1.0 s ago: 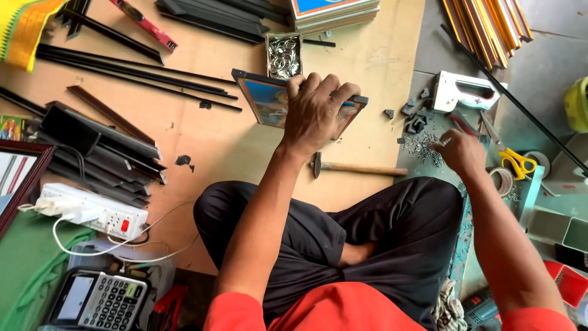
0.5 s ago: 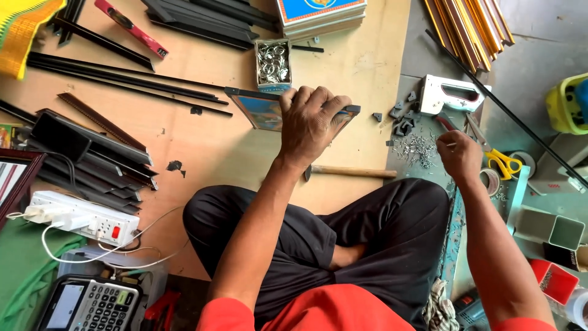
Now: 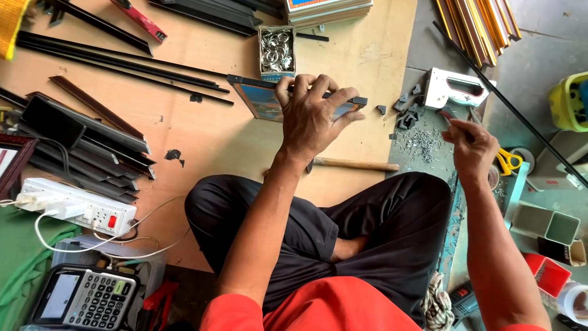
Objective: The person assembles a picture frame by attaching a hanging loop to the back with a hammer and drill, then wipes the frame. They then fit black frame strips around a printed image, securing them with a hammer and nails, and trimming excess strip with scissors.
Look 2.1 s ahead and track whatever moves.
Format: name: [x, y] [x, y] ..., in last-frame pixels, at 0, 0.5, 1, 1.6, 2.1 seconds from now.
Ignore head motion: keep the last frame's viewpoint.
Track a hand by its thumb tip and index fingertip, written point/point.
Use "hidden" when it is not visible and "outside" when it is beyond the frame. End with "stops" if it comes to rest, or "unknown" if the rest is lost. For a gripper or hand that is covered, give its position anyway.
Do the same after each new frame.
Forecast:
wooden-handled hammer: [351, 165] [351, 165] [351, 165] [351, 165] [376, 166]
right hand: [454, 127]/[451, 122] [369, 103]/[370, 99] [362, 103]/[362, 97] [363, 121]/[362, 102] [380, 172]/[373, 160]

